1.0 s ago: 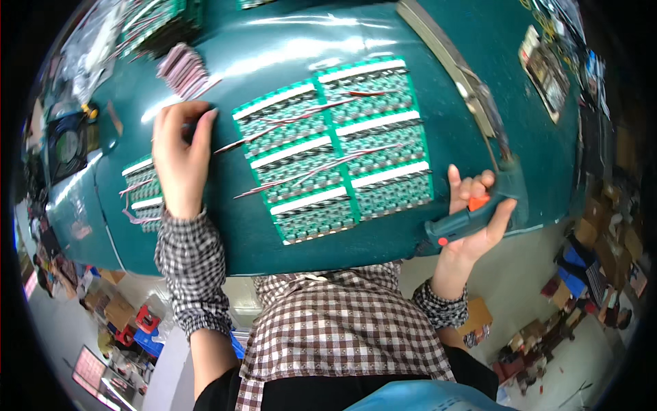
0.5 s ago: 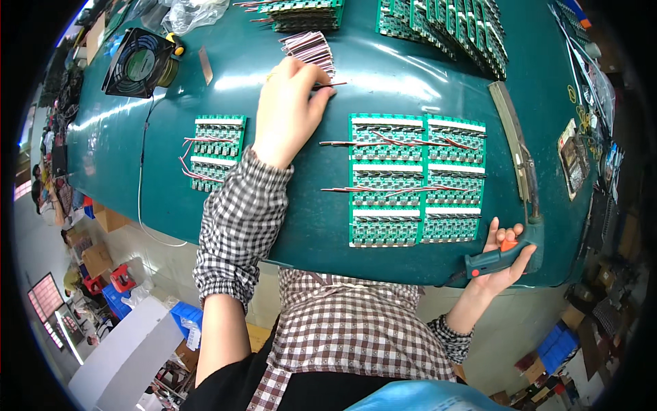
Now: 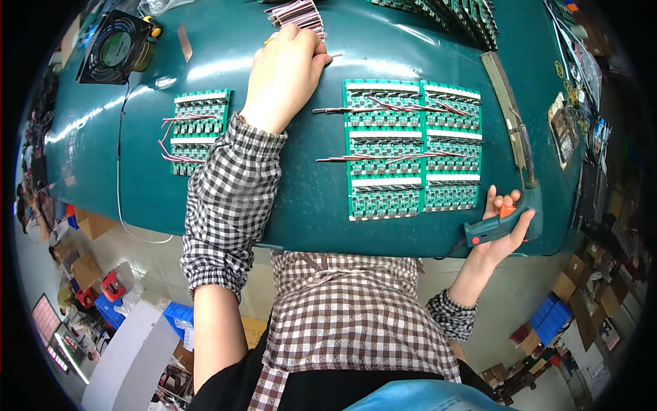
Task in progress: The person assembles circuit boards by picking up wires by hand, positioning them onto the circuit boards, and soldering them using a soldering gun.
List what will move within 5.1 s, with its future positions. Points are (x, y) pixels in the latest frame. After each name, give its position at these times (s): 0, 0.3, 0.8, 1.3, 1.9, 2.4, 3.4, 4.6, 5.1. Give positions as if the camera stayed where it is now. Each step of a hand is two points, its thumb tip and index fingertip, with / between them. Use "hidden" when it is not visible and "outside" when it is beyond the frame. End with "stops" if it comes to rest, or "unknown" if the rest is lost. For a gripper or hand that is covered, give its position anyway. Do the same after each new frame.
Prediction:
green soldering gun: (531, 193) (531, 198) (497, 228) (464, 245) (452, 252) (447, 256) stops
thin red, white and black wire: (327, 57) (338, 63) (345, 179) (347, 196) (351, 192) stops
left hand: (323, 54)/(314, 48) (330, 69)/(323, 64) (350, 179)/(349, 174) (356, 193)/(353, 190) stops
right hand: (533, 215)/(517, 195) (533, 223)/(515, 203) (498, 264)/(480, 231) (457, 279)/(450, 248) (439, 285)/(436, 265) (433, 286)/(435, 261) (427, 286)/(435, 264) (423, 289)/(437, 262) (431, 287)/(430, 274)

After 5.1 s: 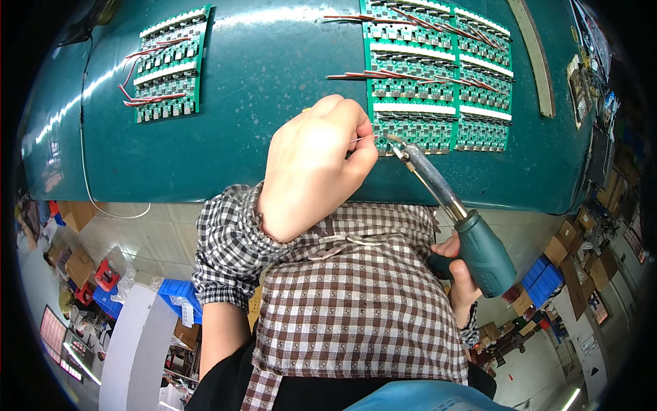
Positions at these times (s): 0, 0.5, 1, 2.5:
right hand: (454, 261)/(449, 243) (452, 261)/(449, 239) (448, 260)/(449, 239) (438, 265)/(456, 227)

